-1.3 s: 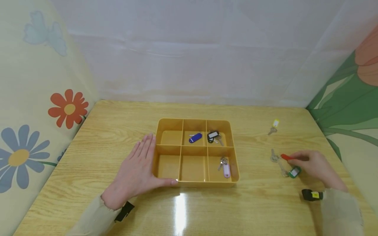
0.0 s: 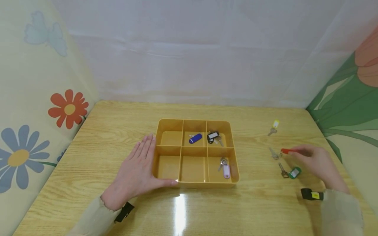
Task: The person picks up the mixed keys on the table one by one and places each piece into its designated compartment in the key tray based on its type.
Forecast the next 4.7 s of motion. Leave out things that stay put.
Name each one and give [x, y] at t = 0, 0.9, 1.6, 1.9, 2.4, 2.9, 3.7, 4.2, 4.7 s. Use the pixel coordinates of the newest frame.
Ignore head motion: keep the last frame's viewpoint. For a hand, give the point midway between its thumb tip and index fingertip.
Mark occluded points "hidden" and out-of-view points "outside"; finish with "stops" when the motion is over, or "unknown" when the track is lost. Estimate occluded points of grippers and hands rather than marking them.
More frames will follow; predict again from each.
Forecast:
key with red tag: [283, 152] [285, 149] [283, 145] [282, 144] [279, 144] [274, 143] [269, 141] [265, 140] [263, 140]
right hand: [282, 152] [284, 147] [282, 143] [281, 142] [277, 141] [273, 141] [267, 139] [263, 138] [262, 138]

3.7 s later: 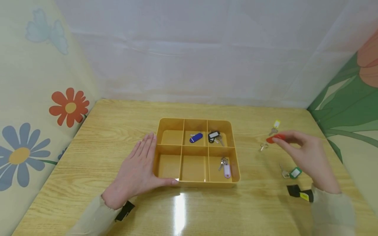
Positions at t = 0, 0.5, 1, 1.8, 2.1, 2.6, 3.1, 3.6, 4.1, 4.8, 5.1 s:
key with red tag: [270, 141] [266, 140] [264, 140] [260, 139] [258, 139] [250, 139] [243, 141] [236, 143] [229, 146] [218, 150] [212, 152]
right hand: [268, 139] [264, 138] [263, 138] [260, 138] [258, 138] [251, 139] [242, 142] [234, 144] [227, 146] [215, 150] [210, 153]

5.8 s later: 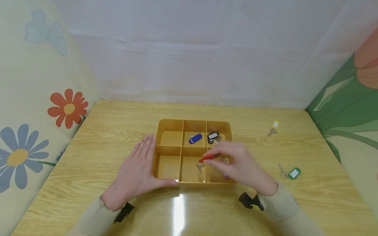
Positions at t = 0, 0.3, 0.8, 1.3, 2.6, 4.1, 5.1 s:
key with red tag: [203, 161] [202, 163] [202, 165] [204, 165] [192, 170] stops
right hand: [199, 163] [197, 165] [197, 167] [198, 166] [205, 156] [240, 146] [263, 144]

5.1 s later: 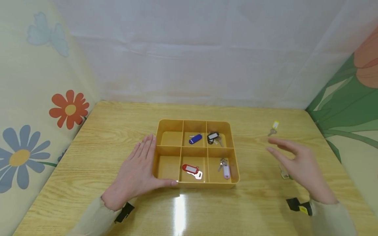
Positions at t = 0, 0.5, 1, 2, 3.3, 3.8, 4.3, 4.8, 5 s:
right hand: [262, 144] [273, 143] [283, 143] [295, 145] [290, 159] [288, 165] [287, 169] [289, 171] [289, 171]

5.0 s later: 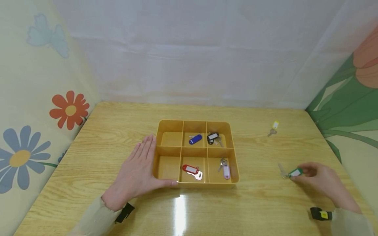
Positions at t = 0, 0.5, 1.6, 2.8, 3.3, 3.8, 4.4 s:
key with green tag: [292, 173] [292, 173] [287, 170] [285, 164] [282, 162] [281, 160] [280, 157]
right hand: [290, 171] [291, 170] [290, 168] [287, 162] [285, 158] [283, 154] [281, 152]

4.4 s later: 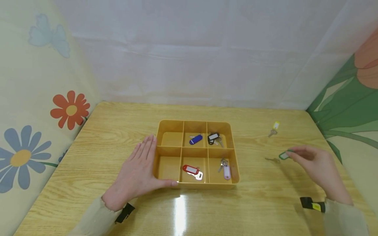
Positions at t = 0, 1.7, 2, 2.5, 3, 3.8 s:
key with green tag: [281, 157] [267, 151] [263, 149] [258, 147] [257, 145] [257, 139]
right hand: [281, 152] [268, 145] [264, 144] [259, 142] [257, 140] [259, 135]

